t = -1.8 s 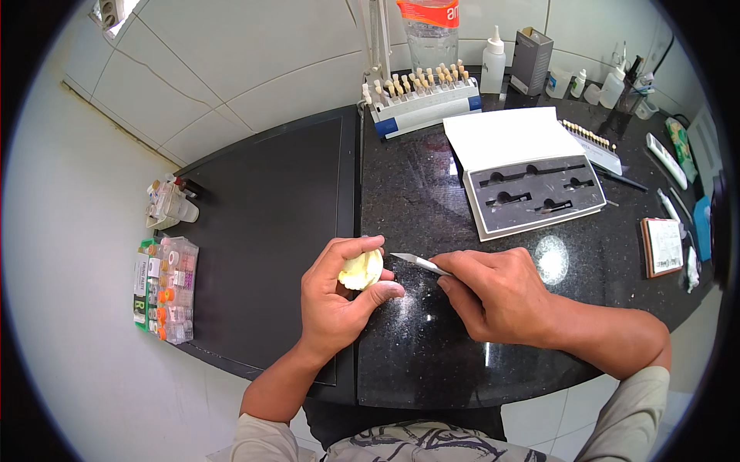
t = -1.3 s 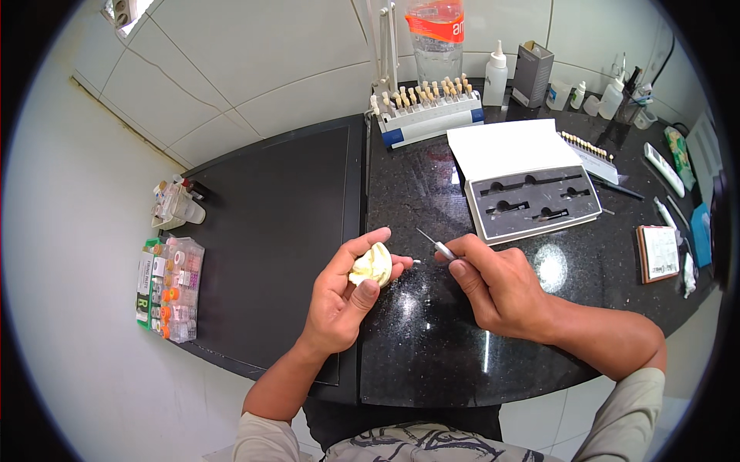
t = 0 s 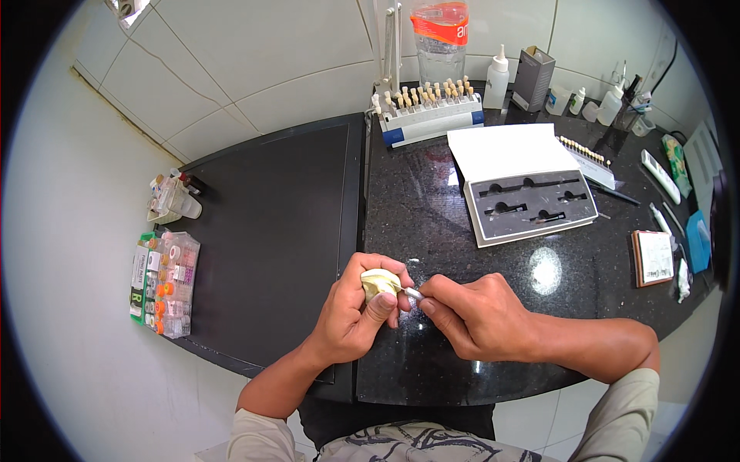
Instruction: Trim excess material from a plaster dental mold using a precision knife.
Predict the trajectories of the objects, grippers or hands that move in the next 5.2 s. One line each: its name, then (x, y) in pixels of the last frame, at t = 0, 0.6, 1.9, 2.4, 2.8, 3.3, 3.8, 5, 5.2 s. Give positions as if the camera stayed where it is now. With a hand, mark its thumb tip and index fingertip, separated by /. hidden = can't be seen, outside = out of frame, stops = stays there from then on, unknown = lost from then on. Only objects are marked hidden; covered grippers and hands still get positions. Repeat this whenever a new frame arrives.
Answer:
left hand: (392, 296)/(398, 268) (396, 299)/(398, 272) (403, 301)/(401, 274) (404, 302)/(402, 277) (406, 297)/(400, 276) (408, 306)/(399, 280) (409, 302)/(397, 278) (411, 297)/(405, 264) (409, 296)/(405, 262)

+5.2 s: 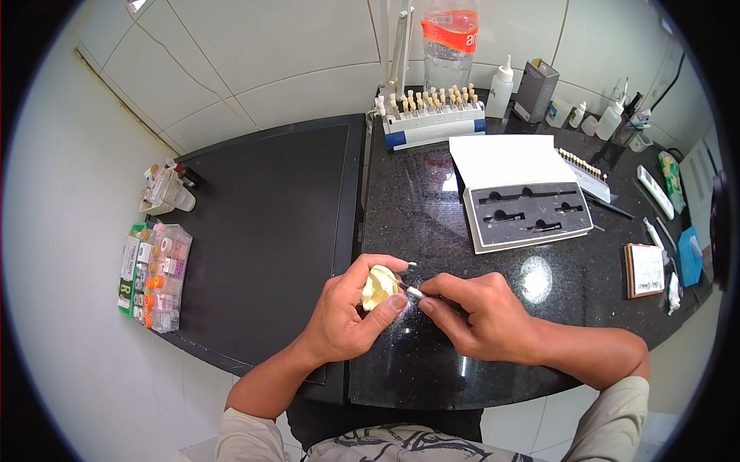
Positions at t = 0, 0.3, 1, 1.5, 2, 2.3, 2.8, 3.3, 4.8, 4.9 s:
silver precision knife: (413, 291) (413, 293) (413, 294) (414, 295) (414, 297) (414, 294) (413, 296) (417, 296) (412, 311) (412, 311)
left hand: (405, 299)/(402, 265) (403, 299)/(402, 268) (405, 300)/(401, 269) (407, 303)/(403, 270) (403, 302)/(402, 270) (406, 300)/(401, 267) (407, 302)/(401, 269) (406, 301)/(398, 271) (402, 306)/(397, 282) (402, 305)/(397, 281)
right hand: (424, 306)/(427, 299) (426, 310)/(426, 299) (424, 309)/(428, 302) (424, 311)/(427, 304) (424, 311)/(427, 304) (424, 309)/(430, 303) (427, 312)/(428, 303) (424, 314)/(429, 303) (419, 330)/(426, 318) (420, 331)/(427, 318)

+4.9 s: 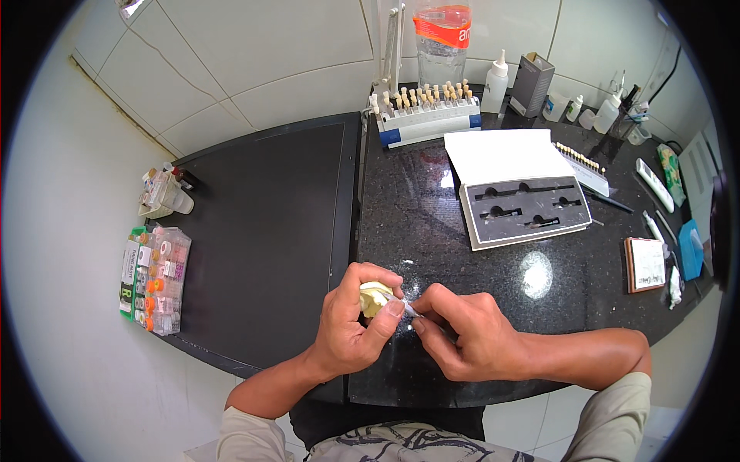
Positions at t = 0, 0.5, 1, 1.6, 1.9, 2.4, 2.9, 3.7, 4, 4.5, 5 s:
yellow plaster dental mold: (375, 298) (372, 293) (372, 296) (374, 296) (372, 294) (372, 298) (372, 298) (376, 296) (373, 297) (380, 293) (359, 248)
silver precision knife: (409, 310) (409, 308) (409, 309) (411, 306) (410, 306) (410, 310) (409, 311) (411, 307) (410, 309) (416, 305) (435, 260)
left hand: (399, 303)/(394, 279) (396, 305)/(389, 277) (397, 307)/(390, 279) (399, 302)/(391, 278) (399, 302)/(389, 278) (397, 306)/(389, 284) (396, 307)/(390, 285) (401, 301)/(393, 280) (398, 305)/(391, 281) (404, 298)/(394, 277) (370, 245)/(378, 232)
right hand: (418, 329)/(424, 316) (417, 326)/(425, 315) (416, 327)/(424, 316) (416, 326)/(426, 315) (418, 324)/(427, 314) (419, 327)/(425, 316) (420, 329)/(426, 318) (419, 326)/(429, 316) (419, 328)/(427, 318) (423, 324)/(431, 313) (441, 270)/(436, 269)

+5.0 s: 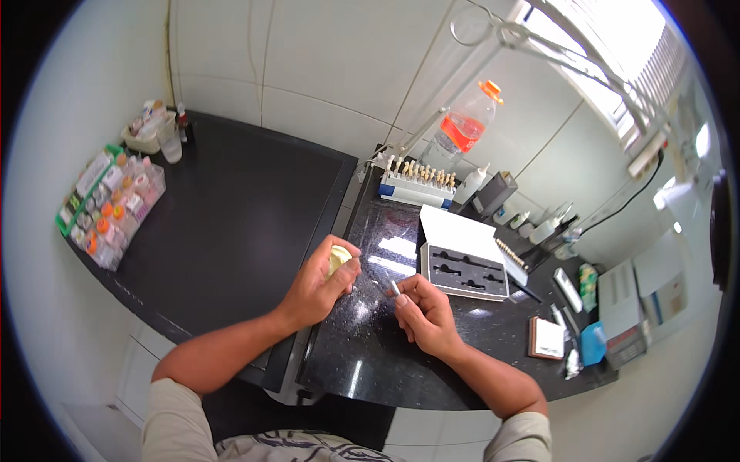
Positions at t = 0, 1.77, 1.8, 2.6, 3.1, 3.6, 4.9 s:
yellow plaster dental mold: (340, 260) (349, 263) (348, 263) (347, 269) (348, 272) (347, 275) (357, 277)
silver precision knife: (393, 288) (407, 275) (407, 275) (398, 277) stops
left hand: (353, 259)/(356, 253) (361, 266)/(373, 246) (364, 271)/(374, 245) (356, 286)/(368, 248) (353, 278)/(368, 260) (357, 292)/(365, 262) (352, 301)/(374, 252)
right hand: (398, 296)/(390, 296) (410, 279)/(397, 282) (411, 278)/(398, 282) (404, 282)/(390, 287) stops

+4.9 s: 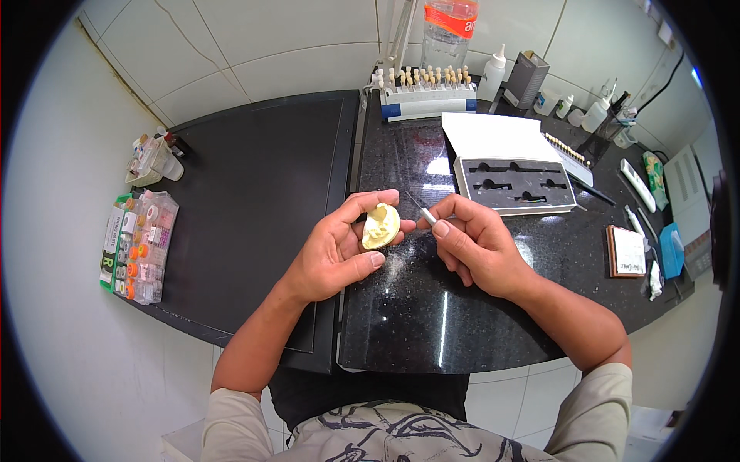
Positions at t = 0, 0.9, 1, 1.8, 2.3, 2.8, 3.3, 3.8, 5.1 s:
yellow plaster dental mold: (380, 226) (374, 230) (372, 232) (375, 238) (376, 238) (375, 237) (374, 229) (372, 231) (358, 233)
silver precision knife: (428, 216) (431, 215) (435, 222) (414, 256) (415, 253) (414, 253) (418, 243) (418, 242) (427, 233)
left hand: (380, 258)/(394, 191) (402, 260)/(391, 204) (399, 257)/(386, 211) (405, 265)/(382, 213) (400, 263)/(385, 212) (400, 263)/(386, 212) (397, 254)/(384, 205) (402, 252)/(370, 214) (393, 243)/(371, 194)
right hand: (434, 222)/(424, 230) (436, 225)/(426, 234) (440, 232)/(433, 229) (423, 265)/(438, 267) (424, 262)/(439, 262) (423, 264)/(440, 264) (428, 255)/(440, 255) (429, 254)/(438, 254) (433, 245)/(442, 247)

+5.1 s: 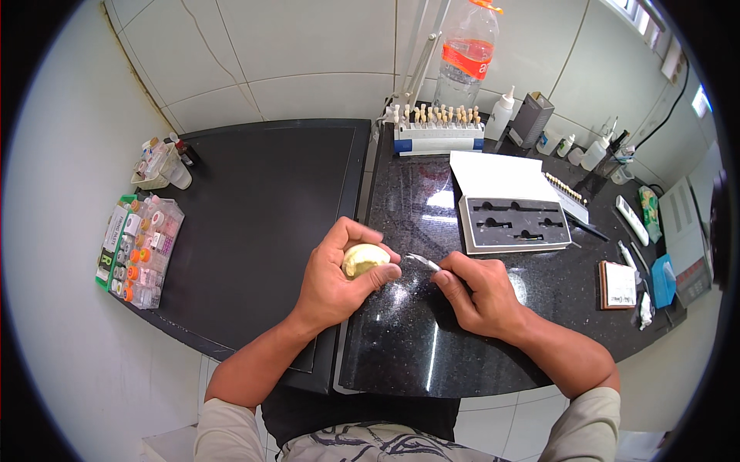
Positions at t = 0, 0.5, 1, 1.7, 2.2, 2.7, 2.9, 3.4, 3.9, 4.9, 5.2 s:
yellow plaster dental mold: (365, 261) (369, 245) (372, 253) (375, 267) stops
silver precision knife: (430, 264) (442, 252) (428, 264) (412, 287) (408, 290) (407, 288) (407, 289) (404, 290) (405, 283) stops
left hand: (398, 273)/(380, 225) (352, 233)/(381, 212) (378, 263)/(378, 226) (398, 292)/(385, 249) (393, 299)/(383, 248) (393, 299)/(383, 248) (392, 298)/(383, 249) (391, 295)/(385, 253) (395, 288)/(383, 247) stops
right hand: (436, 276)/(443, 279) (447, 262)/(446, 270) (435, 277)/(435, 274) (423, 295)/(437, 298) (418, 300)/(436, 299) stops

